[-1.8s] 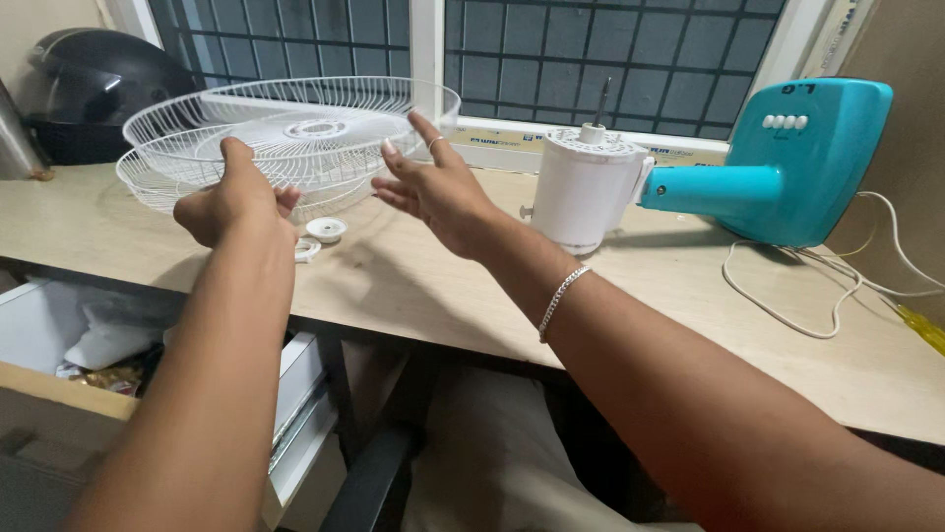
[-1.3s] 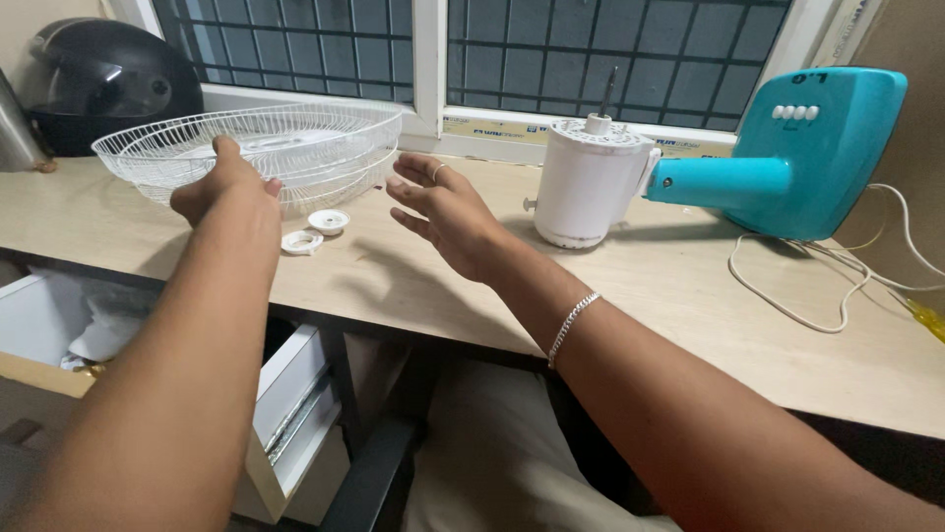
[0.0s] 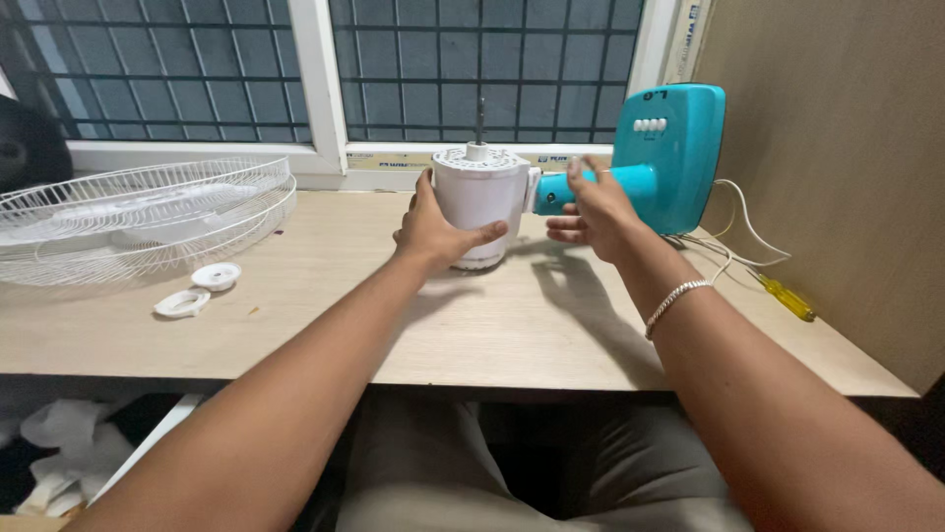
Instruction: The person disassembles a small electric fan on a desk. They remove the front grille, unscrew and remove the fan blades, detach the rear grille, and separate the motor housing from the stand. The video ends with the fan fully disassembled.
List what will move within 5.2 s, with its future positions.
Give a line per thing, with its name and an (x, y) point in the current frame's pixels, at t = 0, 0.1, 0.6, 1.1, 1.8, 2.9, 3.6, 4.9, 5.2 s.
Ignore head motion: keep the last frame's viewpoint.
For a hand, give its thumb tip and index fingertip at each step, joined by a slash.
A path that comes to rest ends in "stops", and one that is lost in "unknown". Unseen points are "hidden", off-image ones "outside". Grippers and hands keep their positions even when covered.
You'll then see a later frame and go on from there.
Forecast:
teal fan stand with white motor: (579, 188) (582, 188) (584, 189) (583, 194) (587, 195) (570, 199) (556, 204) (577, 190) (558, 158)
left hand: (506, 233)/(429, 170) (505, 238)/(436, 176) (498, 241)/(433, 173) (501, 249)/(435, 169) (499, 250)/(442, 174) (448, 258)/(405, 178) (388, 254)/(388, 198) (441, 233)/(417, 238) (479, 264)/(423, 267)
right hand: (570, 168)/(585, 159) (566, 172)/(574, 167) (570, 181)/(575, 172) (598, 181)/(582, 205) (593, 181)/(566, 205) (561, 180)/(545, 195) (539, 195)/(533, 209) (509, 191)/(512, 209) (514, 184)/(529, 194)

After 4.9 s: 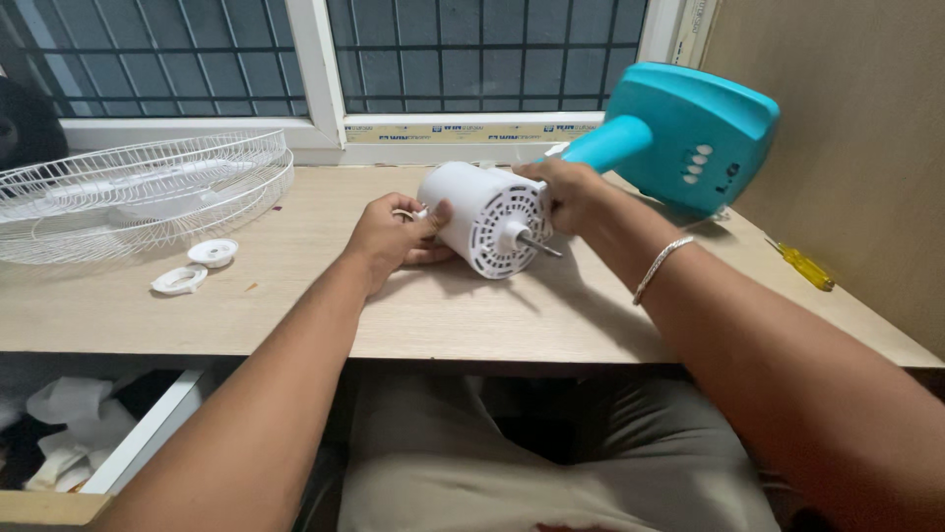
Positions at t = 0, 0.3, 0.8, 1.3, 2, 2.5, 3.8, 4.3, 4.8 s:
teal fan stand with white motor: (588, 160) (568, 125) (463, 89) (388, 126) (379, 133) (376, 125) (473, 183) stops
left hand: (447, 205)/(423, 212) (486, 237)/(429, 240) (529, 264)/(460, 162) (516, 249)/(442, 157) (398, 172)/(391, 104) (400, 168)/(397, 100) (487, 218)/(487, 153) (491, 215)/(485, 148) (474, 187)/(466, 191)
right hand: (517, 163)/(519, 183) (522, 156)/(537, 166) (476, 148)/(494, 135) (447, 153)/(460, 159) (420, 136)/(435, 65) (502, 198)/(564, 193) (603, 187)/(620, 142) (619, 152)/(647, 146) (545, 225)/(554, 225)

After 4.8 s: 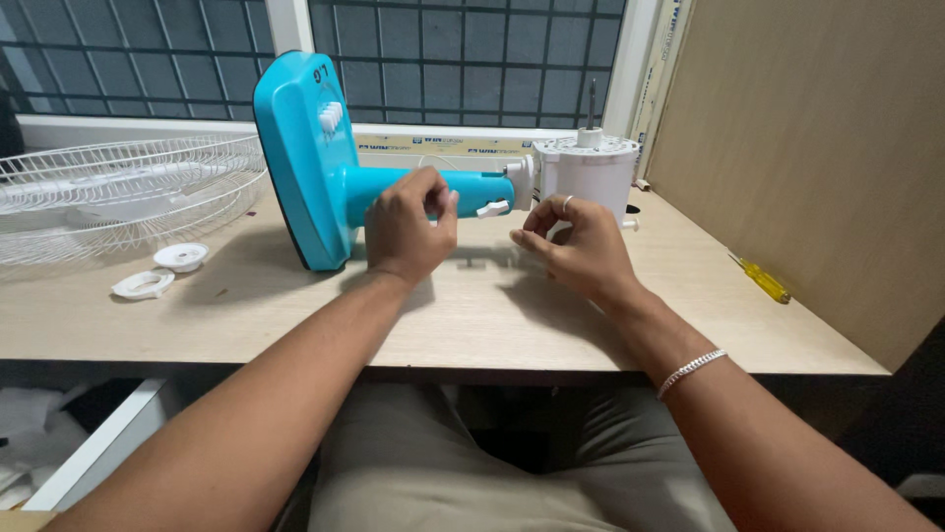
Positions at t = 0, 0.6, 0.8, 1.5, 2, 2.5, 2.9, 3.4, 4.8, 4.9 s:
left hand: (447, 198)/(439, 201) (428, 225)/(441, 162) (434, 220)/(443, 165) (424, 218)/(444, 164) (451, 212)/(471, 166) (469, 226)/(483, 183) (473, 210)/(473, 160) (409, 171)/(454, 214) (414, 163)/(462, 183) (413, 162)/(468, 181)
right hand: (517, 236)/(526, 237) (483, 212)/(484, 226) (473, 197)/(482, 227) (485, 214)/(502, 206) (482, 213)/(503, 211) (482, 204)/(504, 191) (480, 209)/(500, 201) (481, 210)/(501, 202) (476, 225)/(478, 205) (478, 226)/(483, 201)

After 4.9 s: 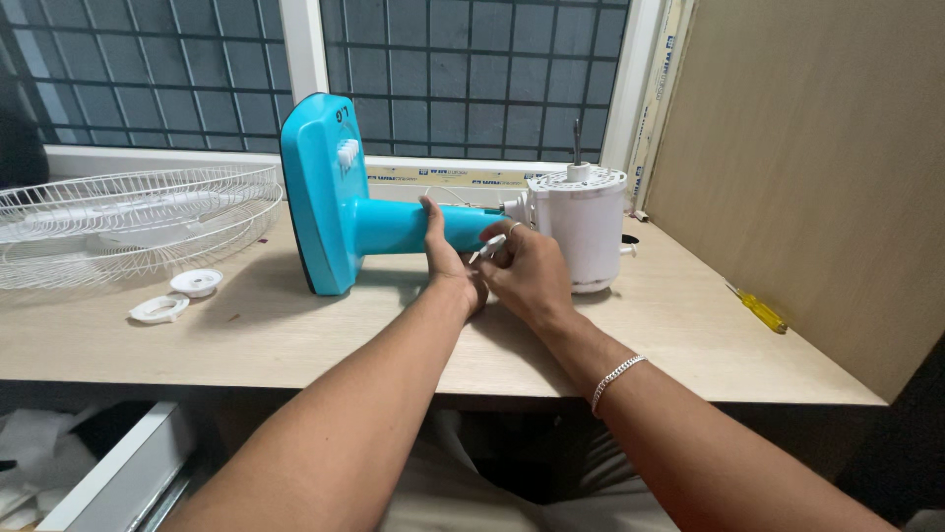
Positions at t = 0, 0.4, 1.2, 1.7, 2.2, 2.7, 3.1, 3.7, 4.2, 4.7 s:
left hand: (422, 200)/(474, 217) (422, 202)/(468, 224) (438, 197)/(468, 226) (434, 198)/(469, 218) (451, 199)/(466, 217) stops
right hand: (483, 261)/(488, 237) (482, 252)/(509, 227) (473, 257)/(509, 265) (532, 223)/(635, 205) (527, 245)/(623, 206) (530, 252)/(618, 205) (544, 218)/(599, 195) (480, 245)/(507, 239) (491, 251)/(488, 225) (491, 260)/(482, 230)

